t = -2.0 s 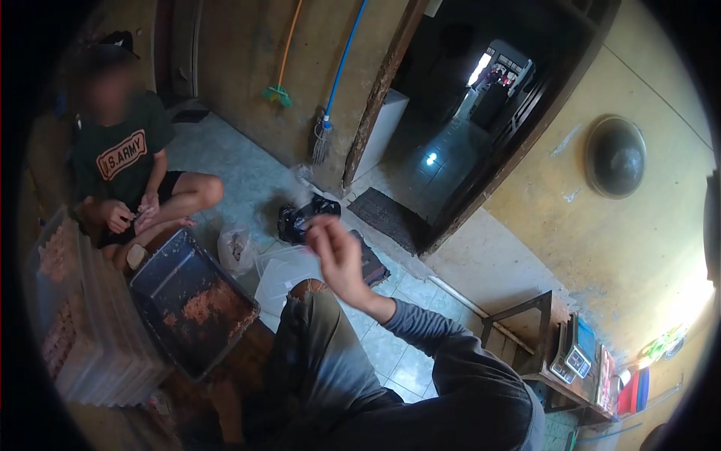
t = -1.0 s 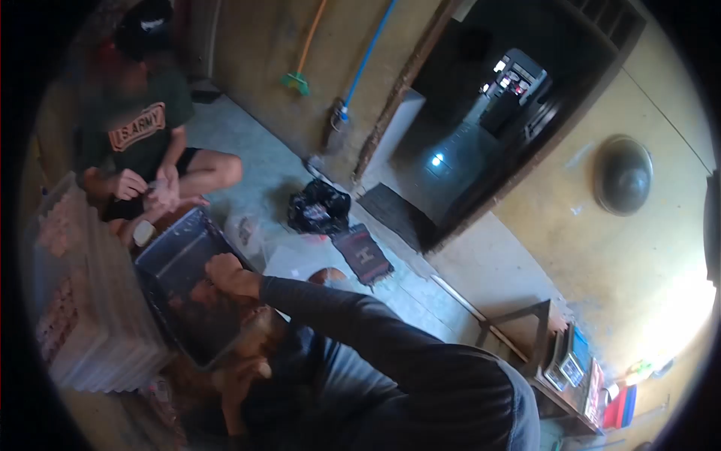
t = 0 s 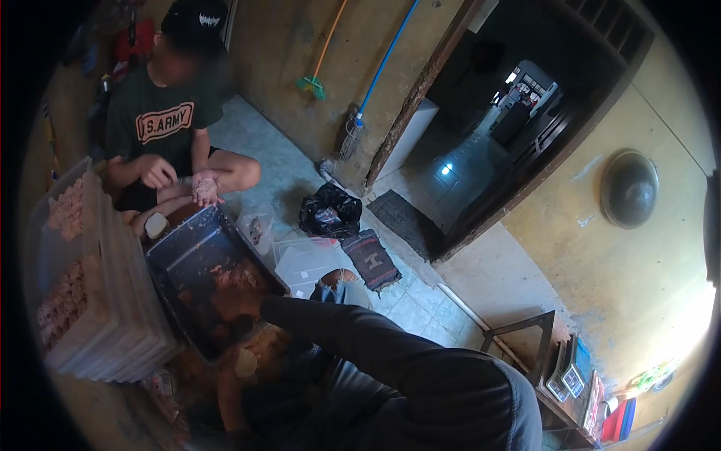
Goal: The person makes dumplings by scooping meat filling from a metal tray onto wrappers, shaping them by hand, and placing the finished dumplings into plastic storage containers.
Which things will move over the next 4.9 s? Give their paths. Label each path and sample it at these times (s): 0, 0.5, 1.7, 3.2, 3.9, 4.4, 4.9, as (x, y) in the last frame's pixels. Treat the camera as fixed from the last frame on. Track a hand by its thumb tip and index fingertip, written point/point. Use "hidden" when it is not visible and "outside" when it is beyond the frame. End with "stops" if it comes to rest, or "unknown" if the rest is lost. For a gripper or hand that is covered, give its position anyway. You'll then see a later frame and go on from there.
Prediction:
black-handled metal fork: hidden (242, 212) (240, 340) (252, 343) (280, 310) (239, 346) (250, 333)
dumpling wrapper with meat filling: (244, 362) (241, 360) (221, 345) (229, 341) stops
left hand: (235, 349)/(245, 345) (231, 346)/(240, 343) (212, 344)/(206, 327) (227, 341)/(219, 321) (227, 337)/(219, 321) (217, 340)/(218, 323) (219, 338)/(219, 320)
right hand: (214, 306)/(215, 301) (244, 211)/(241, 209) (248, 342)/(253, 337) (268, 349)/(266, 344) (288, 316)/(289, 310) (276, 356)/(271, 346) (259, 341)/(258, 332)

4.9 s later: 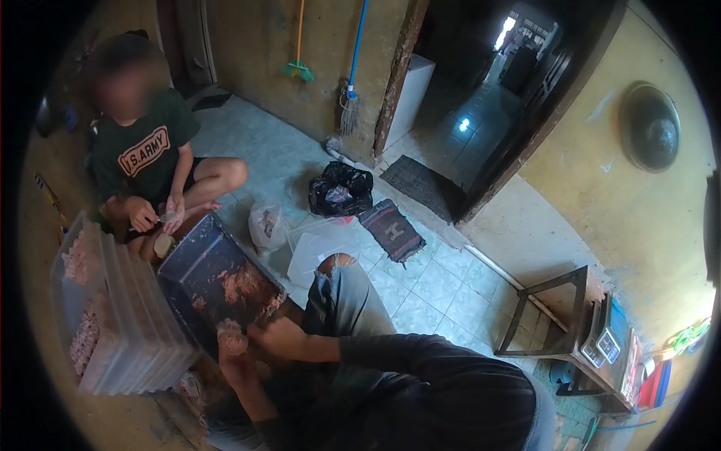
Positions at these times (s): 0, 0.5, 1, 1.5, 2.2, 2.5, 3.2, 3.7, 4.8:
black-handled metal fork: (247, 333) (247, 336) (243, 331) (245, 327) (233, 329) (219, 333) (244, 317) (251, 342) (242, 350)
dumpling wrapper with meat filling: (232, 337) (227, 329) (225, 337) (228, 338) (215, 335) (191, 337) (209, 346) (216, 351) (210, 360)
left hand: (221, 340)/(220, 323) (215, 331)/(219, 315) (213, 342)/(215, 329) (222, 344)/(224, 334) (208, 337)/(210, 322) (187, 361)/(160, 310) (208, 337)/(213, 319) (245, 351)/(226, 342) (229, 364)/(229, 335)
right hand: (256, 339)/(254, 330) (258, 333)/(261, 331) (252, 331)/(255, 332) (254, 325)/(256, 325) (245, 328)/(248, 327) (234, 333)/(241, 338) (261, 320)/(263, 326) (263, 346)/(265, 349) (255, 349)/(262, 350)

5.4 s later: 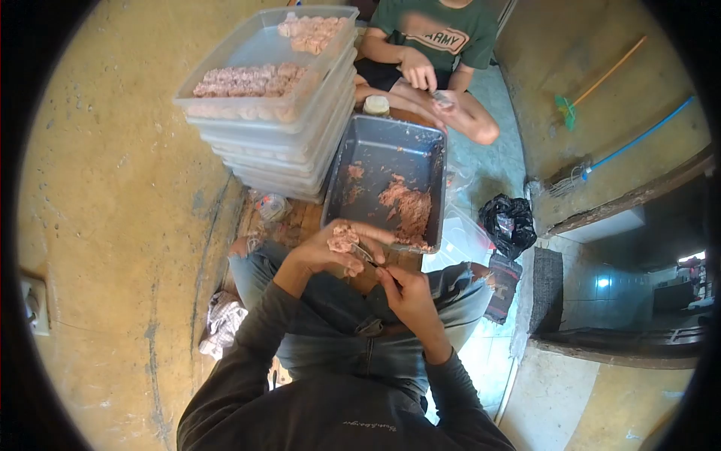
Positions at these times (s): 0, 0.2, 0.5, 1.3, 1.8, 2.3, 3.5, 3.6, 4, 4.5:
black-handled metal fork: (367, 258) (376, 261) (382, 265) (399, 276) (441, 283) hidden (394, 264) (401, 258) (395, 266) (415, 229)
dumpling wrapper with meat filling: (342, 239) (348, 239) (319, 224) (371, 261) (359, 239) (344, 241) (374, 248) (373, 251) (361, 233) (369, 228)
left hand: (361, 273)/(386, 237) (371, 260)/(376, 253) (342, 234)/(340, 233) (385, 277)/(379, 261) (384, 259)/(366, 251) (362, 254)/(363, 228) (391, 266)/(383, 252) (392, 268)/(381, 253) (383, 226)/(366, 231) (388, 218)/(375, 217)
right hand: (381, 274)/(384, 279) (383, 271)/(388, 274) (502, 280)/(495, 284) (408, 282)/(417, 288) (450, 289)/(446, 284) (503, 409)/(493, 406) (411, 268)/(424, 278) (408, 265)/(424, 275) (408, 279)/(413, 288) (425, 241)/(422, 247)

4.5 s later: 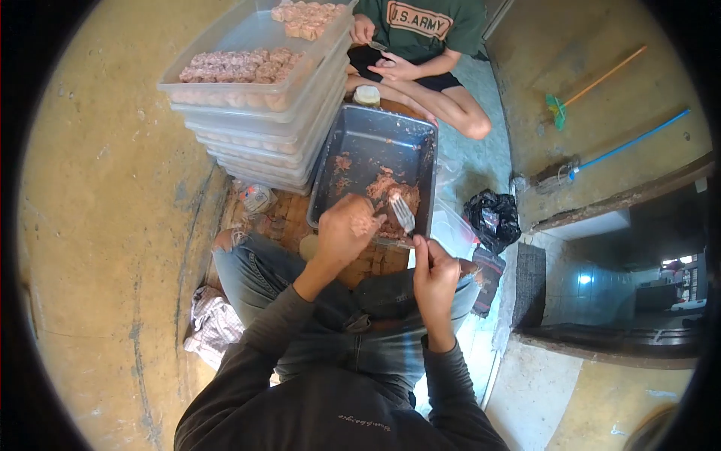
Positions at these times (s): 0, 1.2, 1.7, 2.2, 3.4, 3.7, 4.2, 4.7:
black-handled metal fork: (408, 225) (408, 245) (395, 262) (406, 263) (394, 276) (398, 275) (419, 284) (434, 285)
dumpling wrapper with meat filling: (360, 223) (362, 219) (374, 229) (383, 247) (373, 265) (356, 251) (386, 260) (406, 262)
left hand: (380, 213)/(367, 213) (381, 223)/(377, 222) (395, 234)/(388, 229) (388, 265)/(387, 253) (377, 286)/(378, 267) (373, 264)/(390, 239) (399, 279)/(406, 252) (420, 282)/(425, 252)
right hand: (418, 239)/(414, 244) (428, 260)/(428, 251) (416, 275)/(419, 267) (418, 271)/(422, 268) (411, 286)/(412, 286) (417, 290)/(416, 285) (430, 295)/(431, 295) (448, 299)/(449, 301)

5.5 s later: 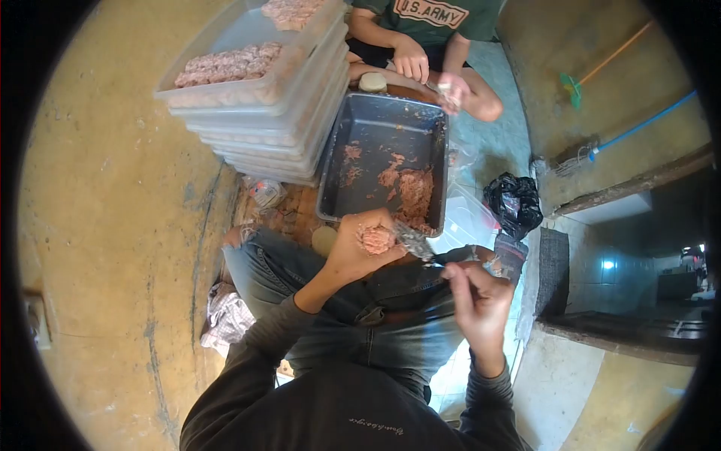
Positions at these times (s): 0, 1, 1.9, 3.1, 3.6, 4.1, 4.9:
black-handled metal fork: (425, 251) (473, 280) hidden hidden hidden hidden (392, 322)
dumpling wrapper with meat filling: (376, 239) (223, 9) hidden hidden hidden hidden hidden
left hand: (407, 249)/(388, 242) (225, 30)/outside (242, 47)/(257, 34) (245, 45)/(261, 30) unknown
right hand: (446, 269)/(448, 276) (479, 293)/(478, 290) (538, 365)/(541, 357) (557, 413)/(551, 405) unknown

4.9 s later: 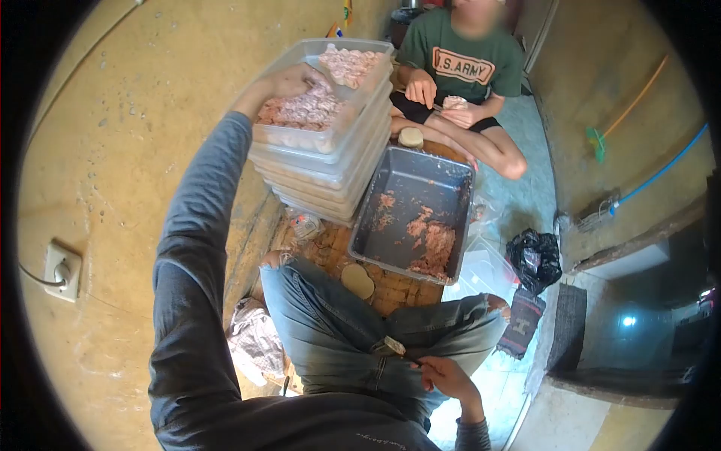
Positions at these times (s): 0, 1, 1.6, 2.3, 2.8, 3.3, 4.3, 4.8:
black-handled metal fork: (403, 353) (416, 342) (419, 340) (452, 296) (420, 253) (397, 223) (446, 263) (441, 266)
scoop of pink meat filling: hidden hidden hidden hidden hidden (386, 220) (437, 246) (430, 247)
left hand: (300, 89)/(332, 88) (347, 93)/(356, 79) (341, 100)/(359, 87) (375, 283)/(383, 271) (362, 291)/(366, 286) (365, 288)/(370, 284) (393, 306)/(394, 297) (388, 294)/(393, 289)
right hand: (424, 367)/(413, 367) (431, 356)/(421, 357) (434, 355)/(425, 356) (463, 312)/(459, 315) (443, 222)/(445, 224) (401, 222)/(411, 223) (455, 270)/(448, 276) (448, 272)/(439, 279)

